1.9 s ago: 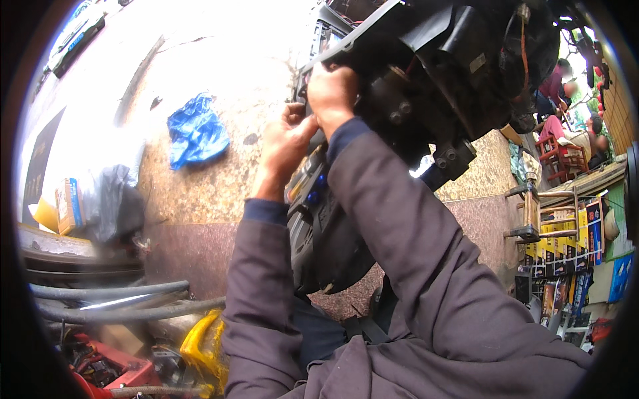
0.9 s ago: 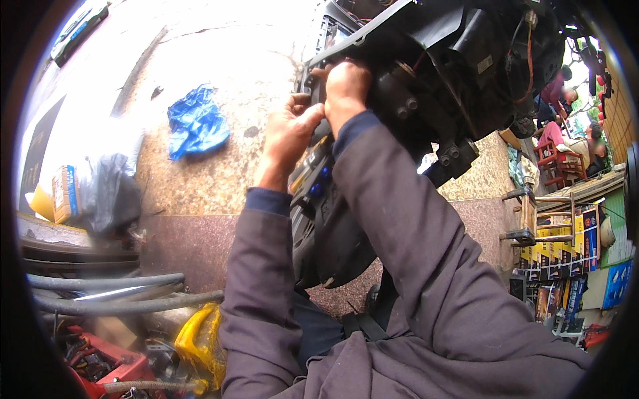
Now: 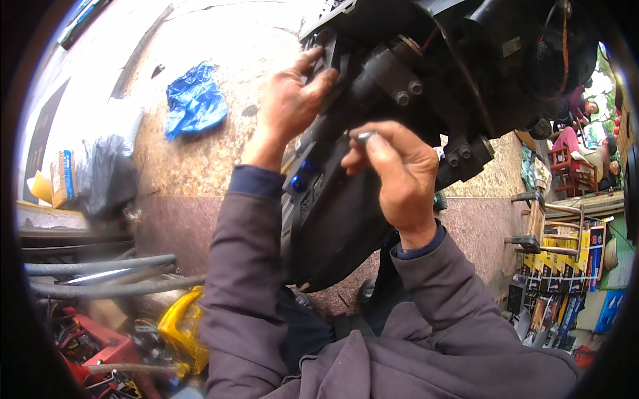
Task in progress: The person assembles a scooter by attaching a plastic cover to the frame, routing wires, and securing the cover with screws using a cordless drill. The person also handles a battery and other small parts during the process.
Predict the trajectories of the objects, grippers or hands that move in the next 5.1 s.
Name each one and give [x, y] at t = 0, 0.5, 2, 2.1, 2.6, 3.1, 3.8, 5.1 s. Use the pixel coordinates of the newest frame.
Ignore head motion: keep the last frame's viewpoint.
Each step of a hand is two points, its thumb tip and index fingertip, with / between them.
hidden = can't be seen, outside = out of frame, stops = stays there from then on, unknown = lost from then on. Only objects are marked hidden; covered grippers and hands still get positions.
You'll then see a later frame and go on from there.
small silver bolt: [364, 137] [362, 167] hidden hidden hidden hidden hidden [338, 204]
left hand: [333, 73]/[321, 52] [328, 69]/[318, 47] [327, 96]/[310, 81] [326, 95]/[305, 77] [339, 88]/[311, 74] [302, 91]/[293, 74] [297, 91]/[277, 73] [330, 74]/[319, 58]
right hand: [373, 137]/[357, 132] [369, 168]/[355, 165] [317, 55]/[315, 46] [307, 51]/[306, 51] [321, 65]/[324, 36] [312, 35]/[305, 44] [307, 33]/[303, 36] [341, 203]/[331, 192]

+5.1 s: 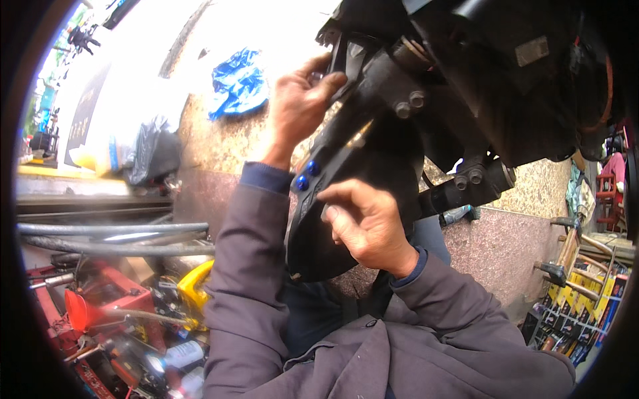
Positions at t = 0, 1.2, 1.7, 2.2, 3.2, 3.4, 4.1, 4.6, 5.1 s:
small silver bolt: [326, 211] [346, 212] [344, 211] hidden hidden hidden hidden hidden [473, 175]
left hand: [341, 78]/[333, 59] [279, 106]/[279, 93] [266, 99]/[270, 93] [229, 105]/[236, 93] [375, 214]/[363, 186] [384, 218]/[370, 189] [321, 221]/[314, 197] [326, 226]/[325, 205] [332, 209]/[323, 191]
right hand: [330, 211]/[322, 199] [348, 209]/[348, 199] [350, 208]/[344, 200] [328, 204]/[325, 196] [404, 247]/[395, 230] [421, 238]/[413, 222] [452, 185]/[449, 185] [450, 173]/[446, 172] [478, 176]/[470, 173]

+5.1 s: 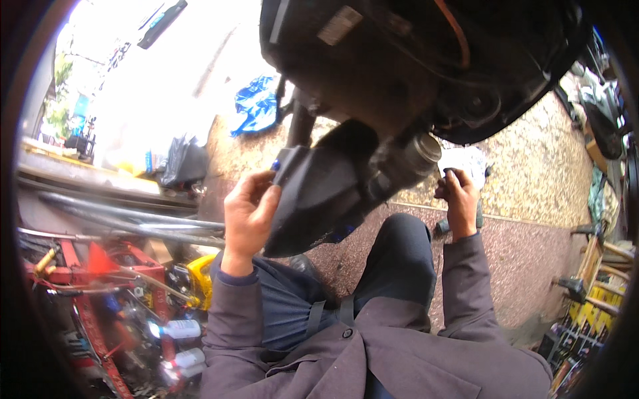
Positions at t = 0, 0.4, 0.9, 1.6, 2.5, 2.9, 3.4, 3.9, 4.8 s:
small silver bolt: [446, 172] [454, 172] [428, 146] [432, 149] hidden hidden hidden hidden hidden
left hand: [275, 189]/[273, 177] [256, 190]/[255, 185] [266, 186]/[265, 182] [263, 183]/[265, 179] [242, 185]/[247, 184] [236, 186]/[241, 186] [244, 182]/[250, 182] [261, 191]/[263, 185] [235, 229]/[268, 240]
right hand: [450, 172]/[443, 171] [456, 172]/[452, 182] [438, 154]/[435, 160] [440, 156]/[439, 162] [295, 243]/[307, 242] [276, 242]/[282, 240] [293, 240]/[293, 237] [305, 234]/[298, 230] [218, 239]/[210, 264]

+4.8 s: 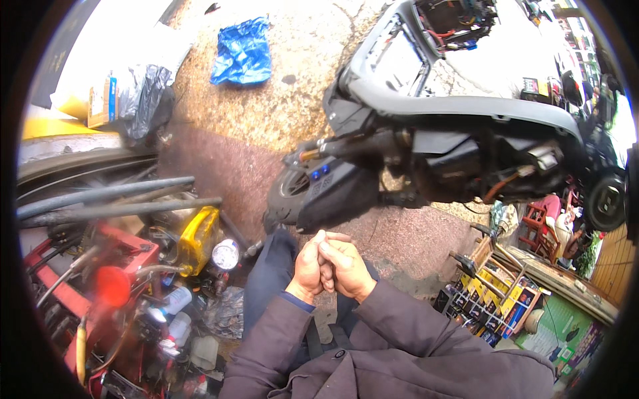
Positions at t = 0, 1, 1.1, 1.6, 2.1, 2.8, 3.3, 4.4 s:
left hand: [318, 231]/[340, 236] [389, 274]/[398, 284] [369, 268]/[385, 281] [332, 294]/[359, 297] [426, 321]/[417, 317] [369, 309]/[364, 308] [386, 308]/[380, 308] unknown
right hand: [323, 245]/[320, 263] [353, 305]/[356, 291] [338, 304]/[340, 293] [385, 341]/[376, 325] [450, 337]/[444, 331] [381, 305]/[377, 303] [385, 303]/[382, 301] outside

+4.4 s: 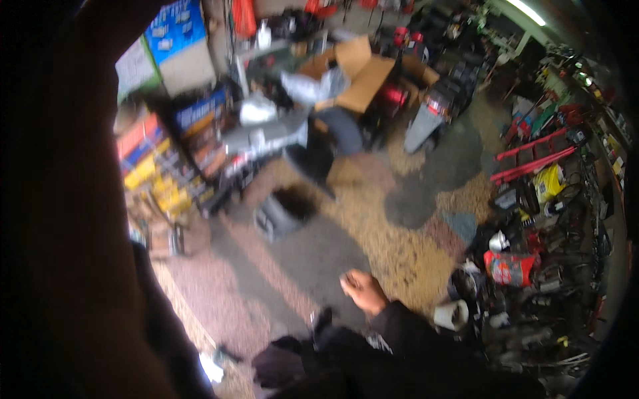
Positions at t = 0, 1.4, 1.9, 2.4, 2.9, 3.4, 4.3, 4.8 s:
small silver bolt: hidden hidden hidden hidden hidden [504, 87] [478, 66] [471, 59]
left hand: [190, 241]/[190, 65] [399, 126]/[399, 127] [467, 119]/[463, 122] [487, 113]/[484, 116] [486, 103]/[483, 105] [481, 115]/[479, 118] [489, 102]/[488, 105] [487, 97]/[487, 100]
right hand: [341, 282]/[347, 288] [471, 151]/[470, 156] [502, 143]/[500, 147] [517, 125]/[516, 127] [514, 106]/[513, 108] [503, 87]/[503, 88] [478, 65]/[478, 66] [471, 59]/[471, 60]

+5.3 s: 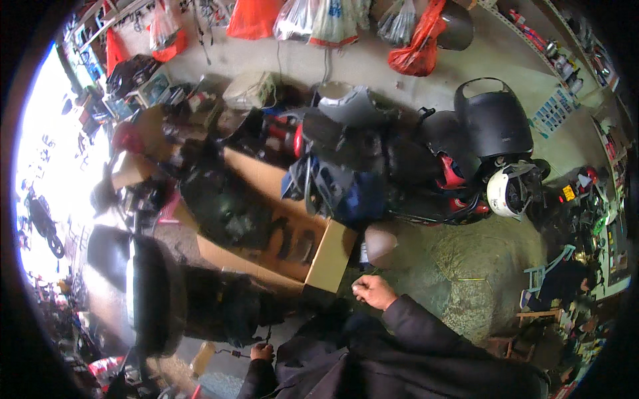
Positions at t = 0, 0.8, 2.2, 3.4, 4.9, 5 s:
grey plastic scooter cover panel: [351, 108] [351, 108] [382, 73] [374, 217] [354, 267] [354, 273]
left hand: [270, 346]/[272, 348] [270, 327]/[265, 326] [277, 330]/[280, 330] [271, 306]/[286, 276] [315, 305]/[282, 305] [308, 305]/[279, 309]
right hand: [353, 287]/[353, 289] [379, 184]/[377, 187] [400, 74]/[405, 80] [413, 211]/[393, 207] [373, 235]/[366, 236] [374, 235]/[366, 236]

